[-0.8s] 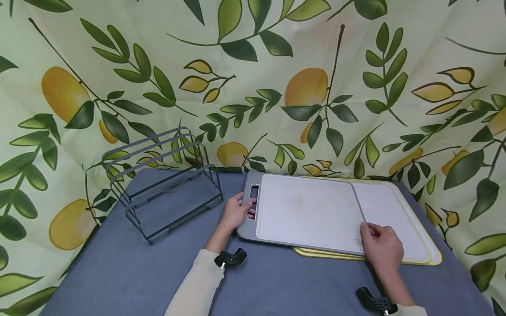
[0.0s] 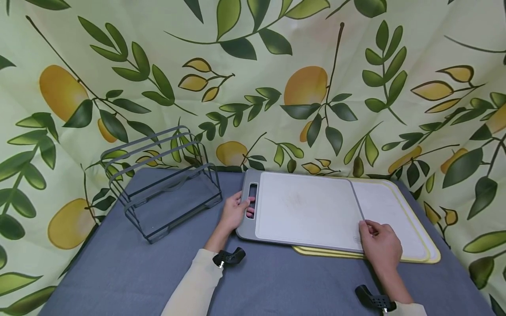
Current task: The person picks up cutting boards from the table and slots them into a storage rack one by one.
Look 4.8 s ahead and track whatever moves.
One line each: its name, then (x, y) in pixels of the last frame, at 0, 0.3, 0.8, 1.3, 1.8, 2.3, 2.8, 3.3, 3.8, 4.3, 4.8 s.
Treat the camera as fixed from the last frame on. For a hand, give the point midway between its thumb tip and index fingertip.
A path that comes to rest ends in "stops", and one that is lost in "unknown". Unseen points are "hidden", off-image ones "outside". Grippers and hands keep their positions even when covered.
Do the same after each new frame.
grey-rimmed cutting board with handle: (300, 210) (300, 209) (300, 208) (299, 207) (300, 206) (300, 205) (301, 204) (301, 204) (301, 202) (298, 200) (295, 195)
right hand: (370, 225) (370, 224) (370, 223) (369, 211) (365, 209) (366, 210) (368, 209) (372, 207) (373, 203) (368, 202) (366, 202)

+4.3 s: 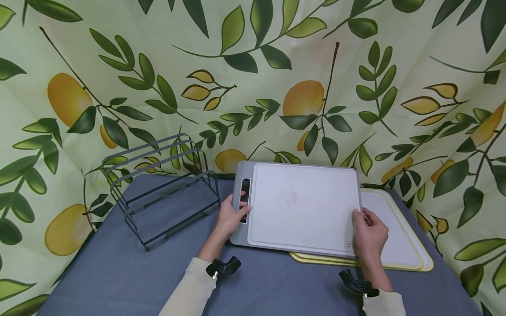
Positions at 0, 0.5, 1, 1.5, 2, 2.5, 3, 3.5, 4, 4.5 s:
grey-rimmed cutting board with handle: (296, 206) (293, 202) (293, 199) (294, 196) (296, 197) (297, 197) stops

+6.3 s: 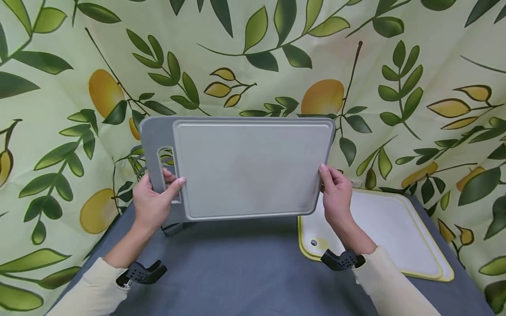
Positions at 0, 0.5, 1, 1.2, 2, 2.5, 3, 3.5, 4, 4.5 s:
grey-rimmed cutting board with handle: (239, 169) (194, 143) (166, 127) (160, 121) (148, 101) (147, 95) (143, 92) (142, 92) (144, 99) (150, 109)
left hand: (177, 178) (128, 164) (101, 145) (98, 141) (86, 122) (86, 113) (83, 110) (84, 112) (88, 117) (95, 126)
right hand: (322, 166) (284, 133) (258, 114) (255, 112) (244, 93) (239, 87) (233, 83) (230, 82) (229, 88) (229, 98)

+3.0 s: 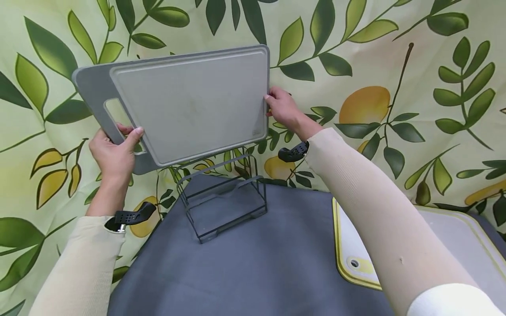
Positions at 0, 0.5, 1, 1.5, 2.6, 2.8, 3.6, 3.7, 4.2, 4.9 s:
grey-rimmed cutting board with handle: (183, 108) (182, 108) (184, 114) (189, 123) (195, 136) (195, 138) (198, 146) (199, 147) (200, 152) (201, 156)
left hand: (134, 127) (135, 129) (138, 133) (144, 141) (150, 153) (151, 155) (155, 162) (156, 163) (157, 166) (159, 171)
right hand: (267, 94) (264, 93) (262, 99) (263, 108) (263, 118) (262, 120) (263, 129) (263, 130) (263, 133) (264, 137)

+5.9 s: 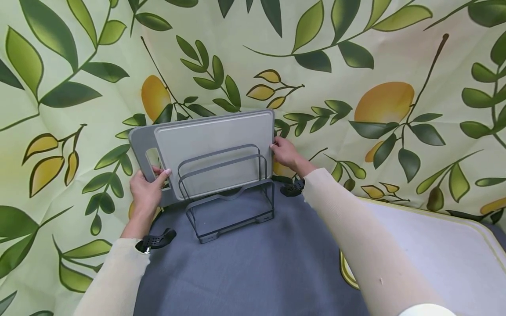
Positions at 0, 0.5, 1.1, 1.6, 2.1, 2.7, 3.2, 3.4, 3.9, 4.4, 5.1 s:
left hand: (164, 170) (164, 177) (164, 178) (163, 179) (151, 186) (153, 194) (225, 199) (254, 206) (301, 216) (337, 228) (351, 237)
right hand: (272, 144) (270, 145) (270, 145) (275, 158) (283, 189) (312, 218) (355, 234) (377, 237) (420, 243) (467, 259) outside

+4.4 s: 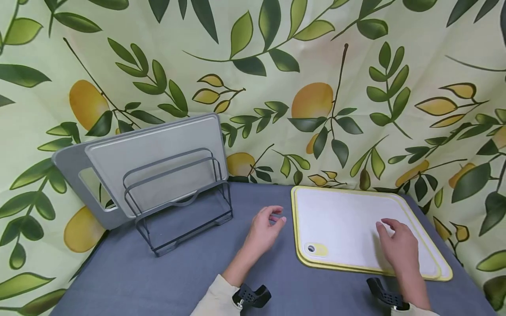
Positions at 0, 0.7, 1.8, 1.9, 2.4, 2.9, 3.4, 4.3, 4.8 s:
smaller yellow-rimmed white cutting board: (357, 229) (357, 229) (353, 227) (354, 227) (352, 226) (352, 227) (351, 227) (347, 228) (346, 229)
left hand: (287, 216) (301, 223) (303, 226) (303, 226) (304, 232) (301, 236) (296, 229) (295, 226) (293, 223)
right hand: (387, 224) (415, 235) (421, 241) (420, 241) (421, 240) (420, 239) (420, 240) (415, 239) (413, 239)

